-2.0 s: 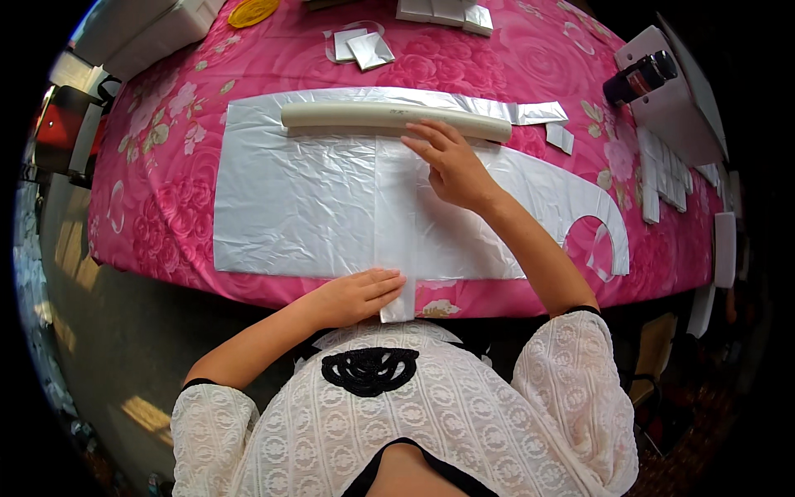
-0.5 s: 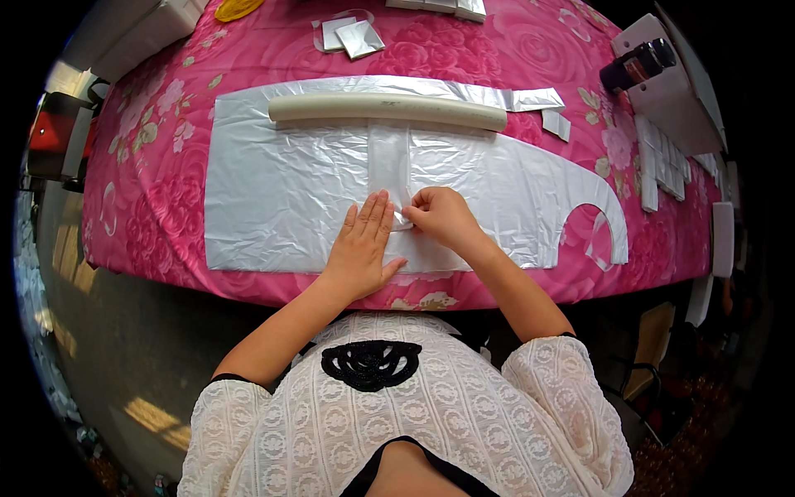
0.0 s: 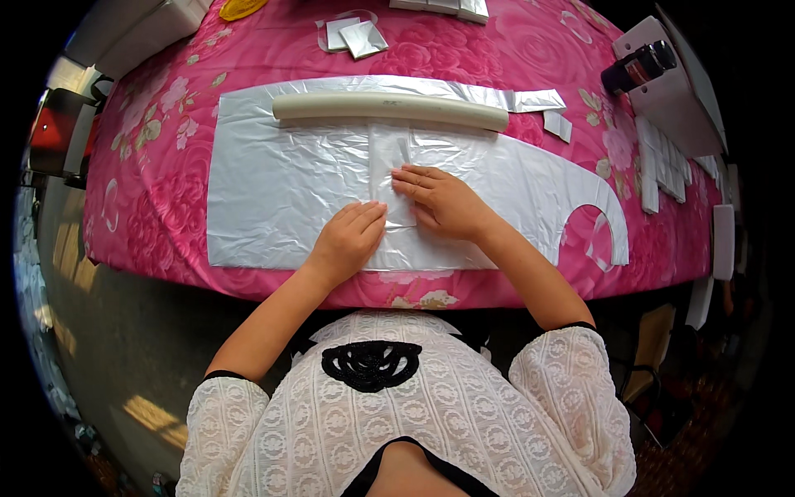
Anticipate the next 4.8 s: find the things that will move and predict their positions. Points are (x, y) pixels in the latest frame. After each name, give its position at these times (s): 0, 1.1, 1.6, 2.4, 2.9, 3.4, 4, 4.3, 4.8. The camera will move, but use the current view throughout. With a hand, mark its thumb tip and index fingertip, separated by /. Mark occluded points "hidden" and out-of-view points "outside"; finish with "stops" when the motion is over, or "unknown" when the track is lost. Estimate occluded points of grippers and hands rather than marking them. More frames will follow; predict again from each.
white plastic pipe: (391, 107) (391, 107) (391, 107) (391, 107) (391, 107) (408, 194) (438, 201) (449, 202) (438, 200)
thin white plastic apron: (390, 176) (396, 198) (399, 202) (326, 251) (362, 39) (369, 39) stops
thin white plastic apron: (348, 180) (348, 180) (348, 180) (348, 180) (348, 180) (348, 180) (478, 186) (542, 213) (383, 185)
left hand: (381, 232)/(384, 217) (398, 226)/(386, 174) (402, 254)/(380, 192) (308, 291)/(302, 275) (318, 277)/(311, 252) (421, 245)/(420, 188) (452, 246)/(458, 201) (470, 243)/(464, 196) (279, 197)/(281, 195)
right hand: (416, 208)/(395, 185) (405, 198)/(417, 215) (413, 211)/(424, 194) (336, 230)/(339, 225) (382, 58)/(393, 47) (436, 240)/(437, 206) (601, 199)/(603, 198) (538, 208)/(546, 210) (435, 298)/(463, 288)

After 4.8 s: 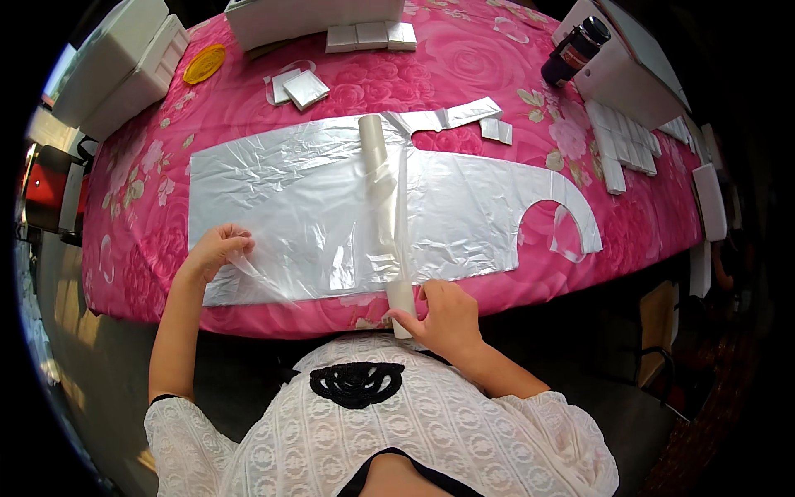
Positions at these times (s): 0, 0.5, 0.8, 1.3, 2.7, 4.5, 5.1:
white plastic pipe: (386, 224) (405, 229) (406, 228) (405, 228) (415, 225) (222, 247) (297, 179)
thin white plastic apron: (335, 217) (316, 212) (314, 209) (319, 207) (293, 205) (185, 224) (281, 156)
left hand: (249, 239)/(252, 238) (219, 227)/(222, 213) (361, 237)/(369, 200) (391, 242)/(385, 202) (403, 242)/(396, 201) (215, 347)/(253, 317) (303, 306)/(308, 292)
right hand: (396, 315)/(423, 302) (412, 328)/(426, 326) (412, 328)/(428, 329) (402, 231)/(424, 242) (192, 243)/(200, 208) (190, 221)/(202, 206) (259, 182)/(276, 167)

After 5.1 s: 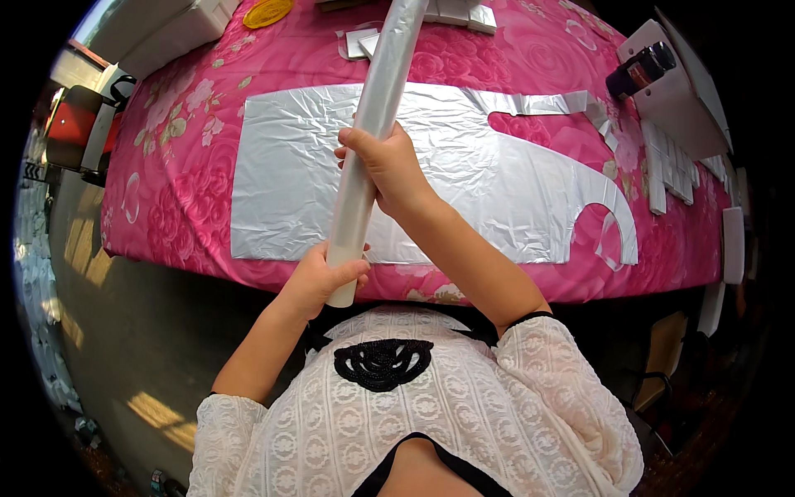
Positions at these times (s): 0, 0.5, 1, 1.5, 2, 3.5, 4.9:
white plastic pipe: (370, 137) (383, 160) (378, 172) (362, 227) (352, 255) (408, 108) (408, 108)
thin white plastic apron: (378, 106) (399, 118) (387, 136) (377, 198) (370, 222) (416, 171) (403, 204)
left hand: (365, 270)/(365, 256) (375, 278)/(373, 262) (372, 273)/(379, 262) (345, 276)/(348, 281) (337, 304)/(337, 304) (407, 310)/(418, 252) (392, 302)/(412, 281)
right hand: (339, 130)/(350, 120) (364, 133)/(376, 128) (359, 155)/(366, 144) (392, 144)/(395, 137) (412, 152)/(411, 159) (446, 122)/(449, 108) (428, 170)/(402, 158)

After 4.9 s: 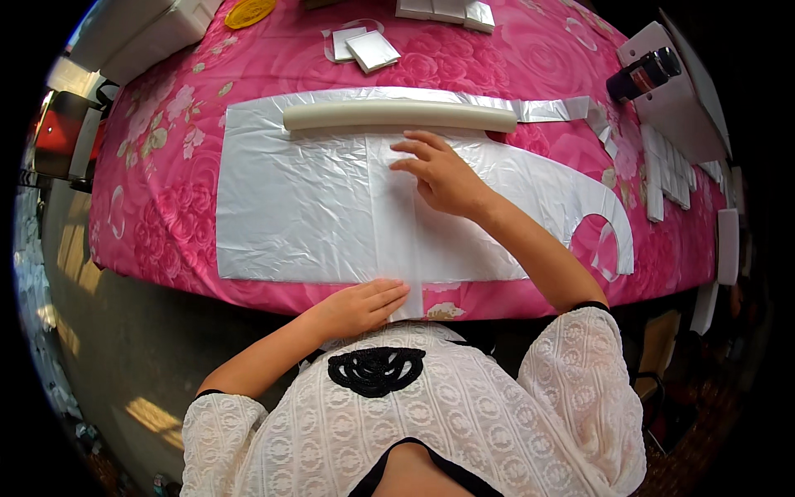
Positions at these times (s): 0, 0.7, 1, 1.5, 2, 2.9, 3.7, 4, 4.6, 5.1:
thin white plastic apron: (395, 217) (395, 228) (391, 185) (389, 181) (390, 179) (392, 205) (383, 212) (392, 210) (374, 215) (306, 309)
left hand: (385, 317)/(405, 297) (381, 267)/(389, 233) (386, 243)/(375, 197) (400, 264)/(393, 212) (392, 255)/(393, 209) (390, 266)/(391, 252) (373, 232)/(343, 199) (398, 244)/(381, 190) (385, 257)/(362, 211) (324, 320)/(328, 318)
right hand: (422, 181)/(395, 169) (418, 249)/(407, 238) (410, 210)/(418, 222) (410, 218)/(401, 176) (413, 205)/(401, 169) (425, 225)/(405, 216) (399, 210)/(411, 222) (400, 210)/(413, 223) (387, 215)/(383, 184) (307, 323)/(292, 299)

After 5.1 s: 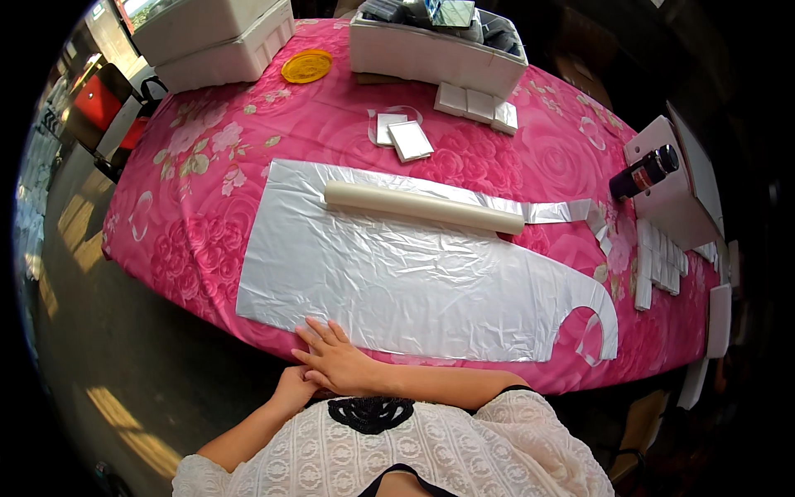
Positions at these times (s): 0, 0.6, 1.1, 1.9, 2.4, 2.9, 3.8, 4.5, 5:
white plastic pipe: (426, 207) (426, 207) (428, 213) (465, 309) (479, 315) (471, 315) (478, 312) stops
thin white plastic apron: (313, 360) (415, 142) stops
thin white plastic apron: (404, 267) (404, 267) (404, 267) (479, 290) (519, 316) (412, 286) (405, 268) (389, 262) (404, 268)
left hand: (326, 374)/(329, 373) (333, 342)/(333, 322) (351, 337)/(354, 317) (458, 346)/(472, 303) (474, 339)/(476, 301) (324, 274)/(325, 275) (454, 312)/(460, 276) stops
right hand: (311, 373)/(301, 349) (428, 143)/(432, 142) (459, 229)/(465, 206) (583, 293)/(592, 281) (541, 311)/(548, 312) (444, 379)/(468, 369) (447, 386)/(458, 385) (519, 191)/(509, 186) (478, 181)/(472, 154)

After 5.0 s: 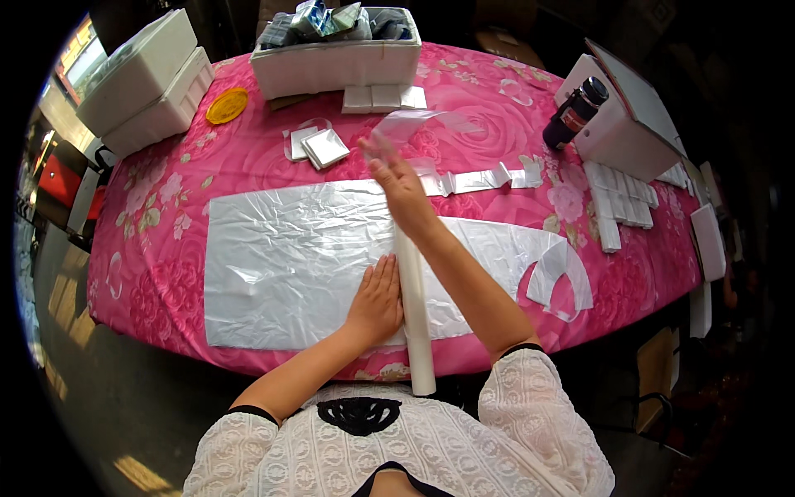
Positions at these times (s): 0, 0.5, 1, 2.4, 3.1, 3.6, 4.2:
white plastic pipe: (412, 292) (412, 292) (377, 292) (238, 258) (291, 268) (313, 337) (307, 350)
thin white plastic apron: (317, 263) (293, 264) (313, 269) (253, 206) (302, 226) (328, 310) (321, 322)
left hand: (400, 299)/(394, 262) (411, 295)/(404, 260) (308, 303)/(301, 268) (260, 356)/(270, 338) (311, 360)/(319, 350) (295, 368)/(310, 382) (293, 395)/(302, 387)
right hand: (376, 167)/(371, 143) (309, 304)/(296, 268) (365, 317)/(353, 286) (218, 242)/(241, 211) (273, 260)/(285, 240) (360, 228)/(368, 220) (360, 244)/(364, 246)

